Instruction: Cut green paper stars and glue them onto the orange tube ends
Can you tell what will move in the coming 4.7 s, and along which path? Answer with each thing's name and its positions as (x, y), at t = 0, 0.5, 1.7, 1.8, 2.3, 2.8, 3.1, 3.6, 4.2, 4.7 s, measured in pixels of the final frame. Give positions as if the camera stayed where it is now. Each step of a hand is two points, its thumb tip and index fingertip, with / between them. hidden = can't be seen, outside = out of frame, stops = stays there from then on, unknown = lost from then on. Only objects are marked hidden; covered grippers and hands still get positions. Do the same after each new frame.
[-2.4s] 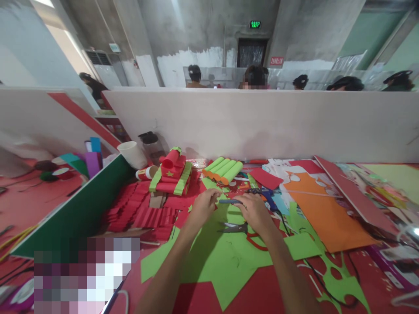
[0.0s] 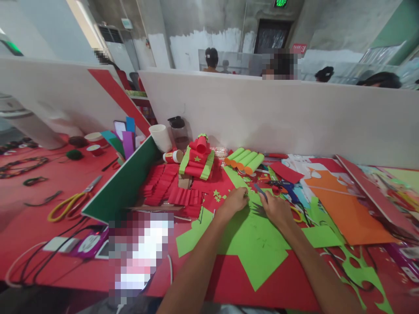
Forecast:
blue-grey pen: (259, 190) (289, 184) (271, 180) (265, 182) (265, 188) (262, 190) (262, 190) (264, 189) (261, 191) (259, 192)
scissors with red and yellow handles: (265, 212) (303, 205) (306, 215) stops
light green paper sheet with jagged star-cut edge: (267, 229) (267, 229) (267, 229) (267, 229) (267, 229) (267, 229) (267, 229) (263, 233) (256, 239) (256, 239)
left hand: (247, 199)/(247, 198) (240, 200)/(244, 198) (244, 215)/(247, 217) (247, 212)/(248, 212) (245, 211)/(241, 203) (246, 209)/(242, 203) (241, 203)/(244, 201) (239, 204)/(245, 198) (234, 208)/(243, 204) (245, 210)/(248, 212)
right hand: (261, 196)/(265, 198) (285, 187)/(289, 188) (270, 184)/(267, 188) (262, 187)/(259, 190) (263, 189)/(261, 190) (259, 192)/(256, 193) (259, 193)/(256, 194) (261, 192)/(258, 190) (258, 192)/(255, 193) (256, 195)/(252, 196)

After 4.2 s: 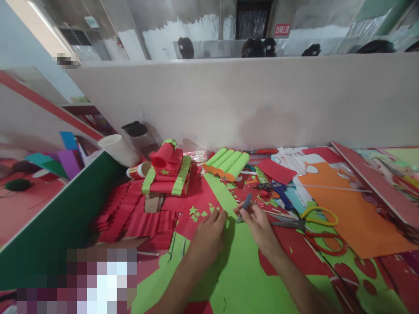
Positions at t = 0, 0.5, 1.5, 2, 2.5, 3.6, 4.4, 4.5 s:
blue-grey pen: (245, 206) (243, 207) (249, 220) (249, 220) (249, 223) (248, 220) stops
left hand: (214, 231)/(226, 222) (228, 232)/(233, 232) (228, 238)/(233, 224) stops
right hand: (241, 209)/(239, 207) (239, 212)/(236, 212) (239, 218)/(242, 221) (239, 219)/(241, 221) (239, 223)/(241, 225) (238, 219)/(240, 221) (242, 219)/(245, 223) (242, 218)/(244, 221)

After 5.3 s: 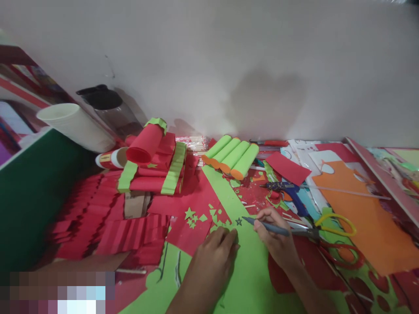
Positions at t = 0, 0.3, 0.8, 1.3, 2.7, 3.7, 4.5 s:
blue-grey pen: (267, 226) (262, 222) (255, 229) (261, 232) hidden hidden (308, 205)
light green paper sheet with jagged star-cut edge: (251, 281) (251, 281) (251, 281) (251, 281) (251, 281) (259, 287) (242, 235)
left hand: (232, 246)/(238, 237) (229, 239)/(232, 238) (232, 242)/(237, 242) (235, 240)/(237, 231) (228, 249)/(238, 232) (234, 249)/(242, 226) (206, 223)/(197, 203)
right hand: (254, 222)/(256, 225) (254, 220)/(254, 222) (247, 229)/(247, 229) (251, 234)/(246, 231) (246, 237)/(246, 218) (259, 241)/(252, 230) (316, 217)/(299, 207)

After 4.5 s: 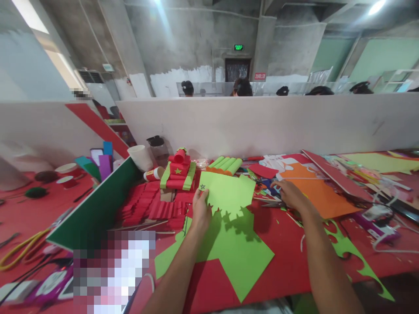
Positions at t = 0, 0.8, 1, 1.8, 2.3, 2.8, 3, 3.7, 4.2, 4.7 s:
scissors with red and yellow handles: (280, 204) (286, 205) (285, 205) (266, 187) (271, 180) (261, 186) (258, 188) (249, 197) (249, 191) (249, 196)
light green paper sheet with jagged star-cut edge: (228, 193) (239, 211) (241, 213) (243, 212) (244, 216) (242, 214) (243, 215) (242, 214) (242, 210) (244, 219)
left hand: (210, 191)/(204, 186) (228, 199)/(226, 195) (228, 199)/(223, 192) (226, 198)/(225, 195) (229, 201)/(227, 198) (224, 200)/(224, 195) (227, 200)/(230, 196) (227, 197)/(227, 195) (228, 199)/(226, 202) (227, 198)/(227, 198)
right hand: (281, 192)/(270, 189) (294, 210)/(282, 204) (300, 211)/(282, 204) (263, 193)/(260, 181) (269, 177)/(268, 179) (264, 188)/(255, 188) (260, 190)/(250, 193) (245, 209)/(243, 197) (249, 198)/(245, 188) (247, 203)/(242, 191)

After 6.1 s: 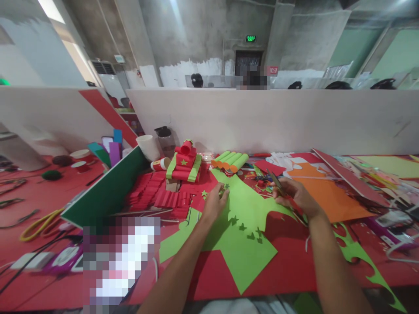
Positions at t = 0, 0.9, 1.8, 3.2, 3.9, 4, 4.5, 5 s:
scissors with red and yellow handles: (283, 191) (275, 184) (285, 174) (292, 177) (296, 173) (297, 173) (297, 172) (291, 175)
light green paper sheet with jagged star-cut edge: (250, 208) (249, 200) (246, 184) (261, 180) (261, 177) (262, 177) (262, 175) (258, 176)
left hand: (228, 191)/(228, 190) (231, 193)/(228, 196) (225, 185)/(220, 186) (240, 179)/(238, 178) (240, 183)/(237, 178) (242, 183)/(238, 179) (245, 188)/(239, 189) (236, 178)/(231, 181)
right hand: (274, 200)/(272, 187) (273, 191)/(268, 181) (276, 178)/(281, 169) (279, 179)/(286, 171) (282, 174)/(294, 167) (284, 174)/(294, 167) (283, 172)/(293, 166) (280, 173)/(290, 167)

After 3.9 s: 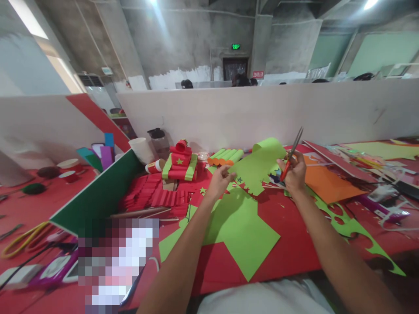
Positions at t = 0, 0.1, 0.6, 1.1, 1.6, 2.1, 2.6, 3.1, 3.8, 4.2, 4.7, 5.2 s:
scissors with red and yellow handles: (289, 159) (291, 158) (291, 157) (285, 162) (267, 169) (257, 187) (249, 185) (246, 183) stops
light green paper sheet with jagged star-cut edge: (257, 166) (258, 165) (258, 164) (254, 166) (246, 168) (240, 161) (243, 162) (243, 162) (243, 163) stops
left hand: (238, 173)/(234, 170) (239, 174)/(235, 171) (243, 178)/(236, 180) (233, 169)/(228, 174) (231, 171)/(227, 171) (230, 167)/(224, 169) (233, 168)/(227, 170) (234, 168)/(228, 170) (233, 168)/(228, 170) (232, 168)/(227, 168) (233, 169)/(232, 161) (233, 169)/(232, 161)
right hand: (277, 160)/(287, 153) (278, 160)/(287, 154) (277, 159)/(286, 152) (275, 160)/(284, 154) (269, 170)/(258, 170) (257, 182)/(253, 194) (246, 181)/(242, 188) (242, 183)/(239, 187) (239, 187)/(241, 190) stops

